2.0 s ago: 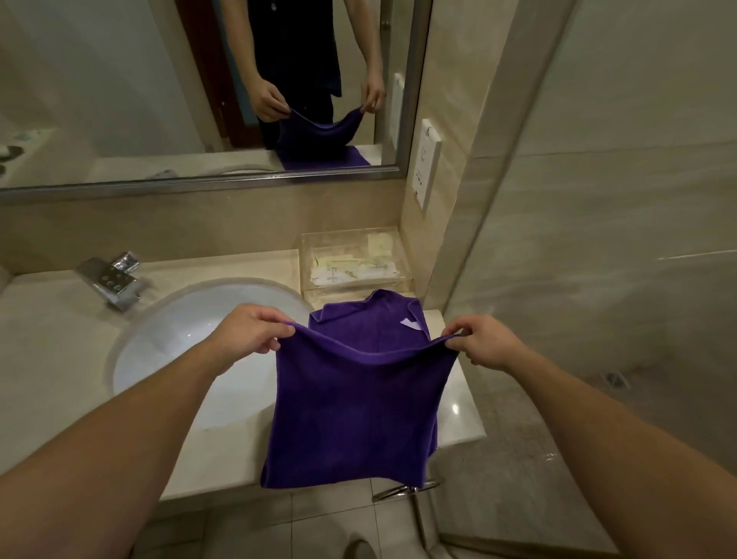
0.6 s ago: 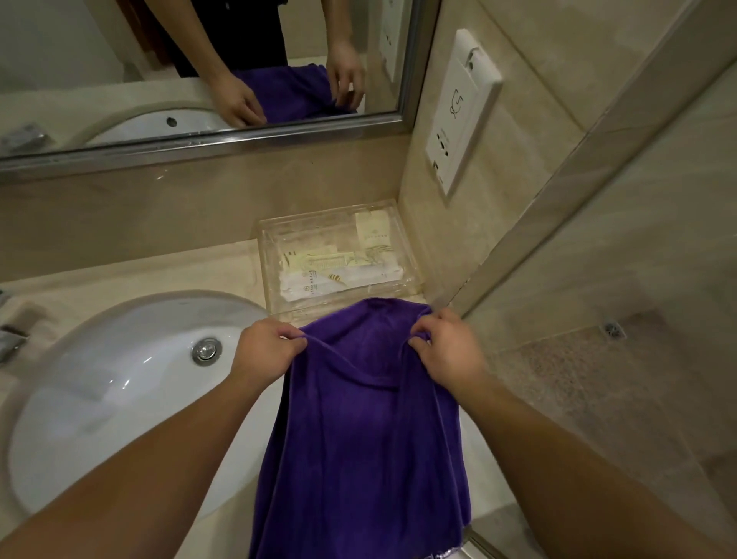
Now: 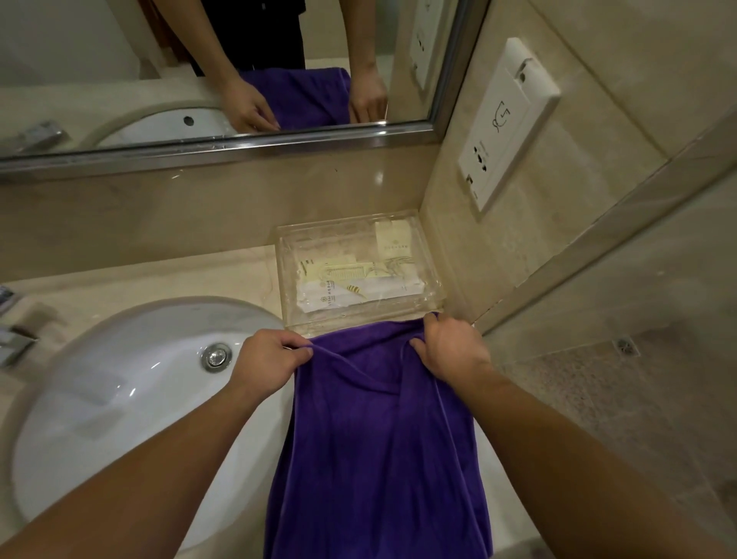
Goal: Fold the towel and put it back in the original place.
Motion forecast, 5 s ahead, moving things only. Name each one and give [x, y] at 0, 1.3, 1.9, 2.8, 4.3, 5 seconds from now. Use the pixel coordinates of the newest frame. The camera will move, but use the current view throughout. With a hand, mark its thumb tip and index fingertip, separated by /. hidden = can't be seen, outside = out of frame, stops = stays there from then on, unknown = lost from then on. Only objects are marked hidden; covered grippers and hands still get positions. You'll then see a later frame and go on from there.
purple towel: [378, 447] [334, 417] [364, 423] [412, 457] outside [385, 539]
left hand: [309, 350]/[313, 349] [23, 288]/[44, 293] outside [195, 487]/[219, 519] outside [252, 494]/[272, 492]
right hand: [412, 334]/[432, 322] [595, 299]/[649, 300] outside [617, 449]/[630, 444] outside [487, 454]/[478, 458]

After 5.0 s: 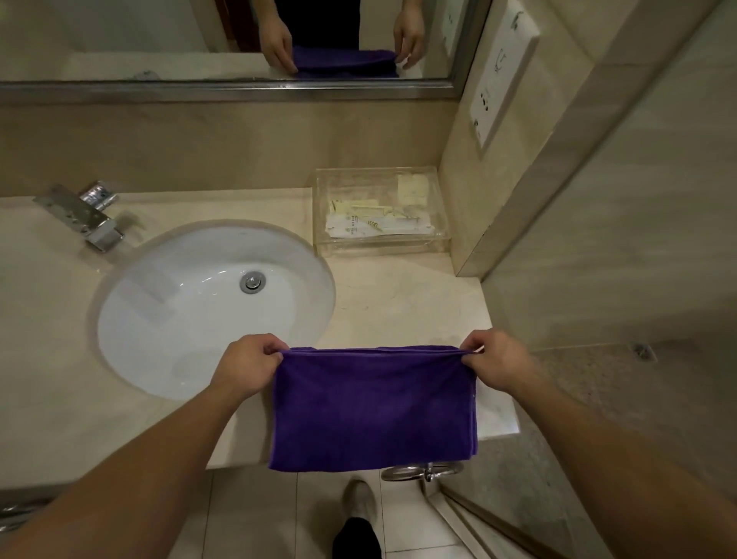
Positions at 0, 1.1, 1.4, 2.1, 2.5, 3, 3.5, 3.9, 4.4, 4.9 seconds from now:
purple towel: [375, 407] [375, 400] [374, 358] [392, 294] [392, 338] [392, 368] [387, 425] [391, 448] [389, 472] [404, 451]
left hand: [275, 358]/[290, 358] [273, 362]/[287, 348] [267, 336]/[280, 330] [294, 316]/[302, 310] [312, 370]/[322, 359] [345, 447]/[346, 419] [310, 438]/[307, 446] [324, 492]/[323, 490] [307, 497]/[326, 498] [336, 460]/[346, 453]
right hand: [469, 358]/[460, 359] [470, 351]/[458, 344] [486, 324]/[475, 323] [495, 325]/[483, 317] [483, 380]/[471, 364] [348, 451]/[347, 421] [393, 521]/[391, 503] [409, 538]/[402, 535] outside/[429, 551] outside/[444, 506]

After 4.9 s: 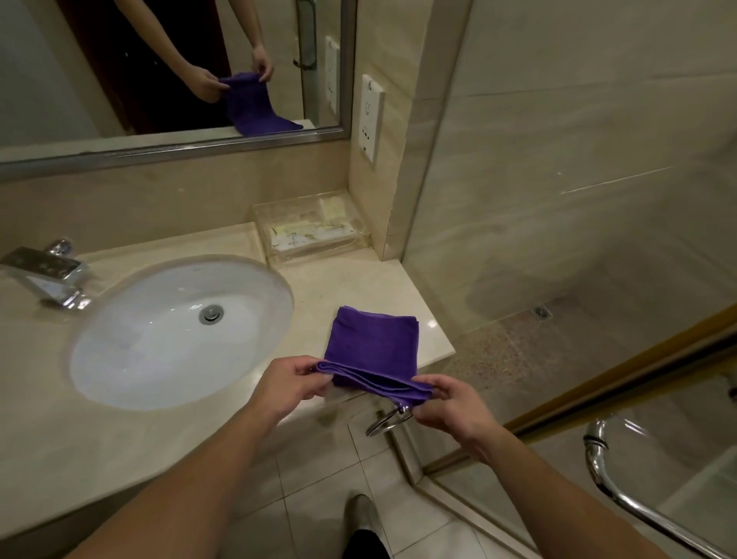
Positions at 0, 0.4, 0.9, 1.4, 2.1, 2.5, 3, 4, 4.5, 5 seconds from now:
purple towel: [373, 355] [375, 346] [375, 342] [375, 342] [373, 353] [372, 355] [373, 356] [339, 238] [298, 186] [306, 189]
left hand: [327, 377]/[333, 370] [339, 345]/[342, 347] [345, 313]/[346, 316] [347, 305]/[345, 310] [343, 316]/[338, 325] [342, 316]/[335, 310] [346, 319]/[350, 314] [290, 235]/[300, 222] [251, 190]/[257, 176] [264, 189]/[271, 178]
right hand: [418, 422]/[409, 385] [413, 358]/[414, 368] [412, 325]/[409, 326] [415, 318]/[418, 325] [412, 322]/[411, 330] [411, 323]/[414, 316] [415, 329]/[408, 327] [388, 224]/[376, 224] [346, 178]/[330, 176] [339, 178]/[335, 180]

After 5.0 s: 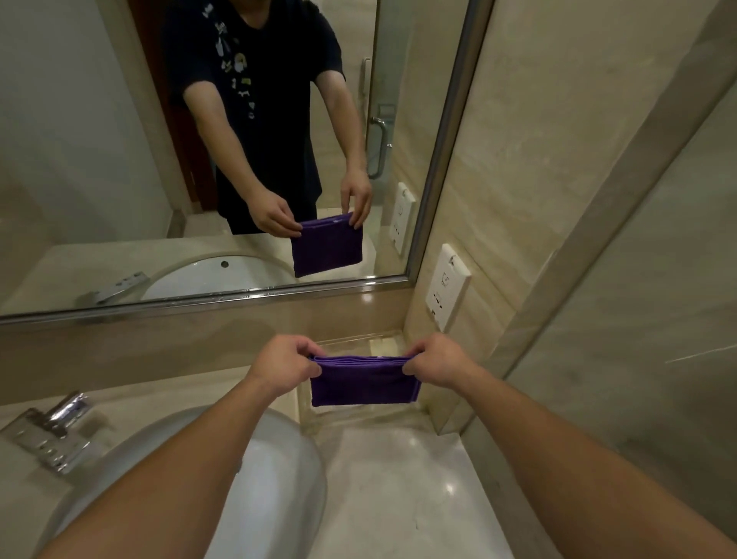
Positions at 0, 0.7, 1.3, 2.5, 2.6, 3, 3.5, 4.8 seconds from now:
purple towel: [364, 380] [353, 359] [352, 369] stops
left hand: [314, 374]/[324, 363] [317, 393]/[329, 381] [340, 359]/[335, 339] [347, 362]/[337, 340] [346, 363]/[335, 339] [340, 368]/[323, 343] [349, 364]/[338, 339] [353, 369]/[342, 342]
right hand: [406, 368]/[400, 367] [385, 376]/[383, 375] [365, 355]/[365, 336] [352, 358]/[352, 336] [352, 359]/[353, 336] [366, 363]/[376, 338] [357, 361]/[359, 338] [359, 363]/[360, 341]

